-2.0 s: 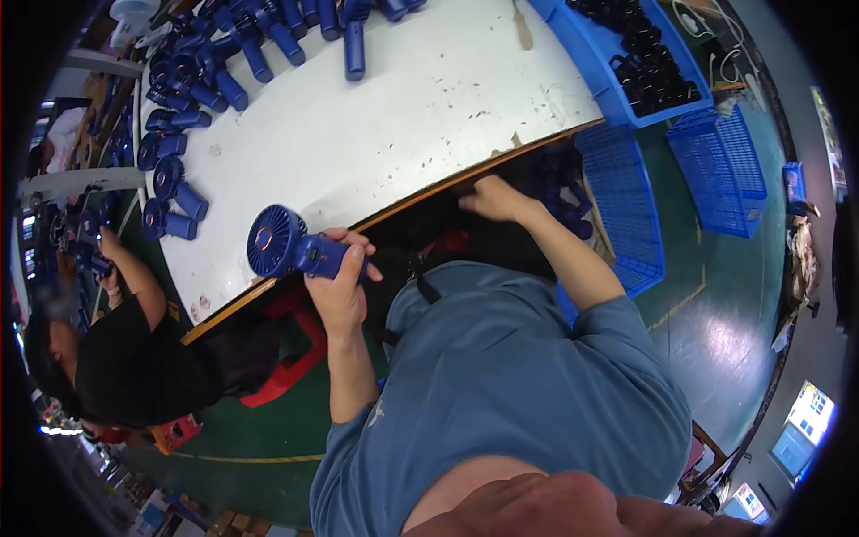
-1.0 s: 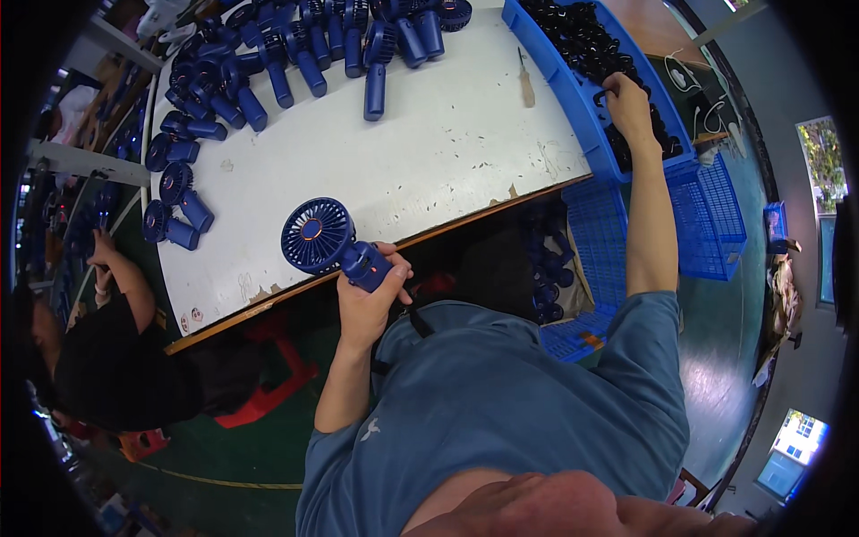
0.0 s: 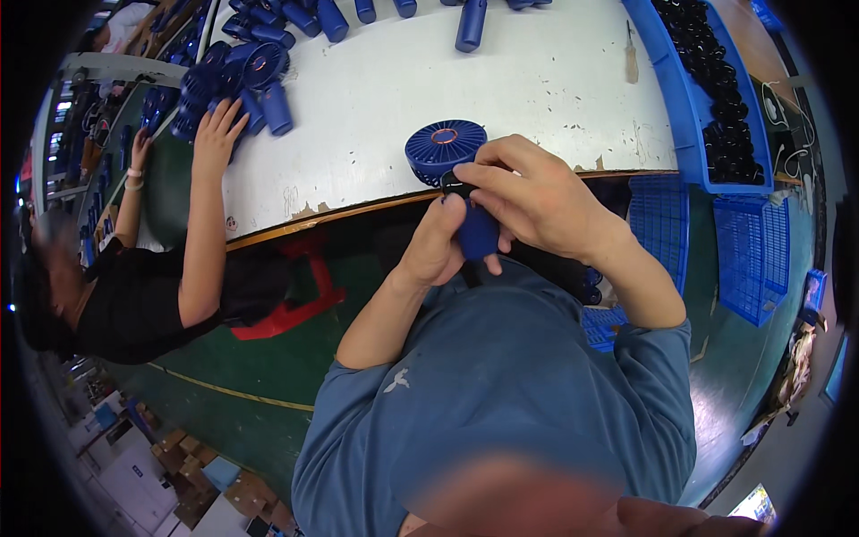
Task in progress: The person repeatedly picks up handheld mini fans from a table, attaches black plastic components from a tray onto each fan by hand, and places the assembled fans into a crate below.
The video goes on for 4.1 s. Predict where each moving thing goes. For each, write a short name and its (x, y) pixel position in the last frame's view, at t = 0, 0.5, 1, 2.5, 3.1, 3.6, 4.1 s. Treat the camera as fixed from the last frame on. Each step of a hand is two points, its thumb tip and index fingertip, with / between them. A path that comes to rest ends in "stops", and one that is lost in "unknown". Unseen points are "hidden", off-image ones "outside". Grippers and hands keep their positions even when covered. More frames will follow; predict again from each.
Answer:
navy handheld mini fan: (454, 175) (459, 170) (559, 177) hidden hidden hidden hidden
navy handheld mini fan: hidden hidden hidden (466, 181) (424, 174) (404, 160) (439, 170)
small black plastic cover: hidden hidden hidden hidden hidden (494, 167) (441, 171)
left hand: (466, 199)/(509, 204) (433, 170)/(514, 184) (535, 202)/(457, 93) (454, 172)/(524, 170) (476, 238)/(480, 198) (481, 177)/(474, 154) (467, 199)/(497, 194)
right hand: (486, 195)/(466, 169) (487, 199)/(472, 166) (531, 242)/(533, 196) (485, 241)/(490, 203) (689, 72)/(690, 68) (503, 170)/(494, 148) (470, 182)/(451, 153)

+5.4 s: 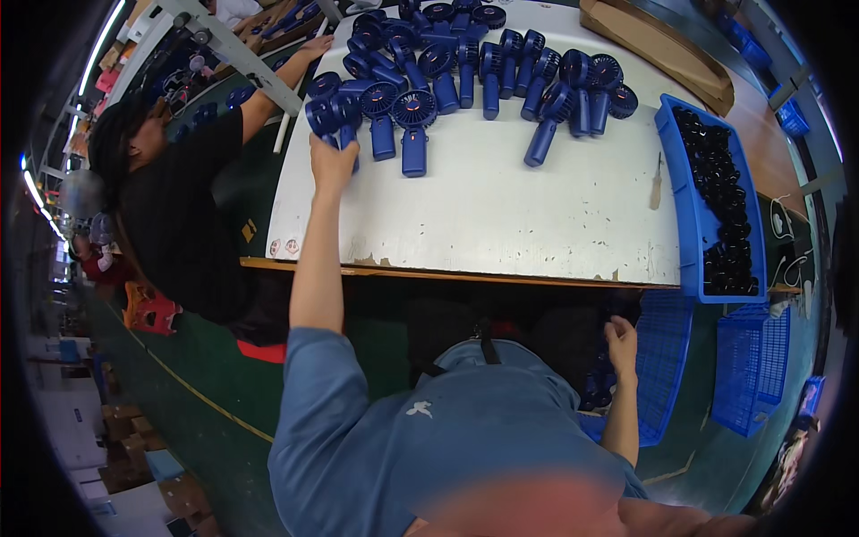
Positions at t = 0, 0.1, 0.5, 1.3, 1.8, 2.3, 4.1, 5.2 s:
navy handheld mini fan: (346, 118) (358, 133) (496, 231) (519, 244) (505, 243) (496, 243) (631, 332) hidden
navy handheld mini fan: (322, 122) (333, 135) (379, 182) (379, 182) (379, 182) (379, 182) (373, 183) (525, 259)
left hand: (358, 143)/(320, 134) (367, 154)/(329, 141) (471, 245)/(461, 213) (521, 310)/(537, 284) (528, 299)/(528, 282) (527, 292)/(527, 277) (395, 185)/(341, 170) (537, 303)/(553, 276)
right hand: (607, 326)/(609, 322) (593, 317)/(595, 306) (482, 299)/(490, 263) (701, 225)/(701, 217) (695, 219)/(697, 205) (707, 206)/(707, 193) (615, 346)/(630, 334) (613, 265)/(610, 248)

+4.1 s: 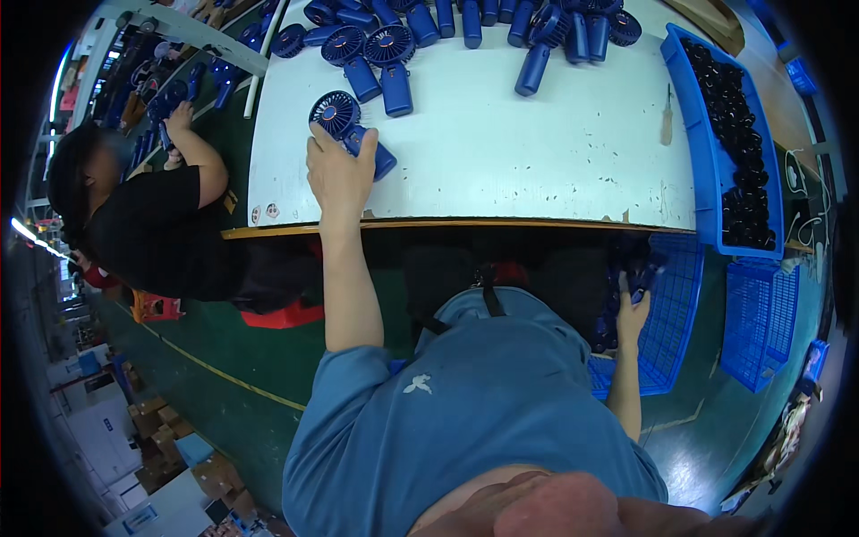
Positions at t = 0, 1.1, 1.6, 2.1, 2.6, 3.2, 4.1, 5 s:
navy handheld mini fan: (349, 130) (524, 200) (463, 185) (482, 190) (482, 199) (499, 204) (625, 282) hidden
navy handheld mini fan: (392, 64) (392, 64) (392, 64) (392, 64) (392, 64) (392, 64) (415, 74) (524, 175)
small black plastic cover: hidden hidden (734, 164) (537, 236) (538, 240) hidden hidden hidden
left hand: (373, 129)/(311, 122) (539, 251)/(557, 218) (510, 234)/(512, 215) (523, 231)/(526, 210) (517, 238)/(523, 220) (500, 193)/(545, 211) (426, 96)/(400, 71) (487, 148)/(542, 151)
right hand: (625, 291)/(640, 278) (624, 207)/(619, 187) (735, 163)/(736, 151) (551, 250)/(537, 216) (539, 254)/(531, 228) (516, 244)/(513, 195) (614, 296)/(620, 298) (531, 254)/(550, 226)

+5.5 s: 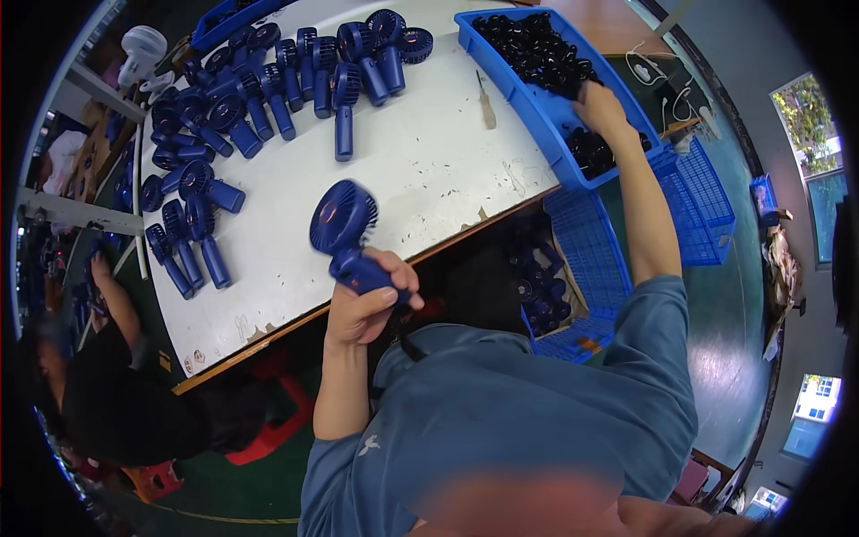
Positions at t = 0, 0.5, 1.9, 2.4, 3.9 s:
navy handheld mini fan: (352, 242) (348, 250) (534, 233) (529, 240) hidden
navy handheld mini fan: (208, 185) (208, 185) (208, 185) (200, 189) (369, 233)
left hand: (393, 294)/(391, 267) (399, 272)/(396, 247) (301, 214)/(245, 194) (258, 189)/(230, 179) (402, 280)/(404, 249)
right hand: (578, 103)/(583, 99) (574, 93)/(568, 84) (506, 271)/(510, 242) (534, 273)/(539, 273) (499, 115)/(500, 107)

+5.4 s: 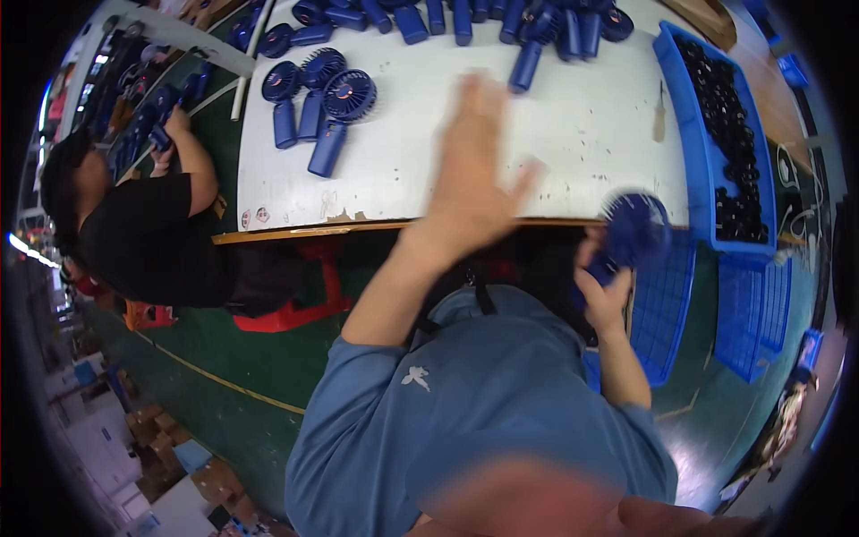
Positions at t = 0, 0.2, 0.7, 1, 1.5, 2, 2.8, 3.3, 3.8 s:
navy handheld mini fan: (625, 242) (640, 266) hidden hidden hidden hidden hidden hidden hidden
navy handheld mini fan: (341, 115) (330, 111) (371, 151) (528, 210) (548, 172) (499, 178) (484, 177) (487, 176) (458, 182)
small black plastic cover: hidden hidden hidden hidden hidden hidden (726, 131) (649, 132) (515, 210)
left hand: (520, 174)/(491, 107) (346, 139)/(312, 118) (404, 168)/(386, 143) (496, 183)/(500, 164) (525, 240)/(534, 206) (502, 251)/(503, 230) (498, 235)/(502, 210) (518, 216)/(518, 197) (497, 205)/(495, 187)
right hand: (578, 265)/(592, 232) (619, 278)/(630, 269) (601, 254)/(603, 245) (492, 263)/(508, 225) (702, 151)/(702, 144) (719, 149)/(726, 127) (722, 133)/(725, 124) (654, 142)/(653, 132) (522, 225)/(521, 195)

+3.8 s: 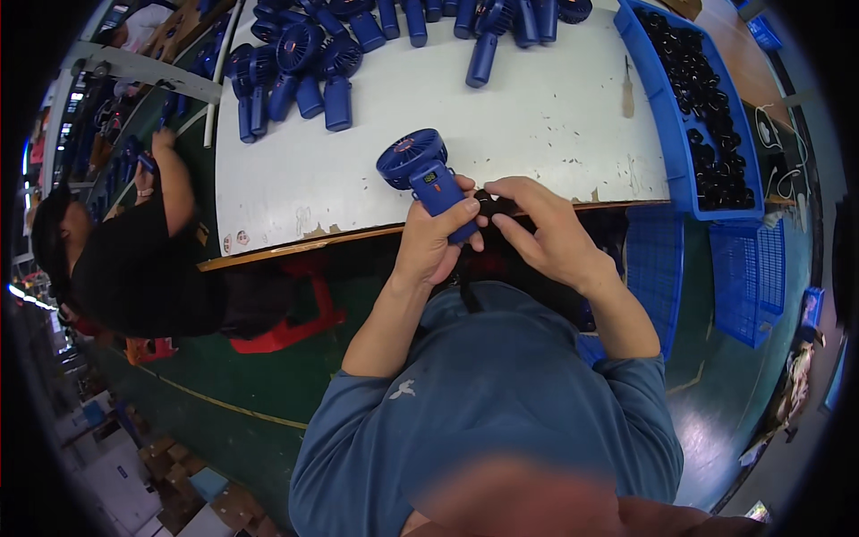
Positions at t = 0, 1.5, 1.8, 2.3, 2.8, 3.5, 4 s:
navy handheld mini fan: (425, 180) (593, 221) (621, 251) hidden hidden hidden hidden
navy handheld mini fan: (293, 64) (293, 64) (293, 59) (380, 143) (501, 188) (464, 176) (450, 179)
small black plastic cover: hidden hidden hidden hidden hidden (688, 113) (535, 214)
left hand: (473, 201)/(471, 183) (510, 179)/(448, 95) (306, 72)/(264, 61) (413, 158)/(401, 137) (490, 216)/(534, 194) (506, 224)/(503, 206) (520, 223)/(514, 197)
right hand: (499, 219)/(496, 188) (556, 262)/(562, 223) (609, 265)/(619, 261) (576, 242)/(578, 226) (518, 237)/(523, 220) (684, 113)/(681, 102) (546, 208)/(539, 189)

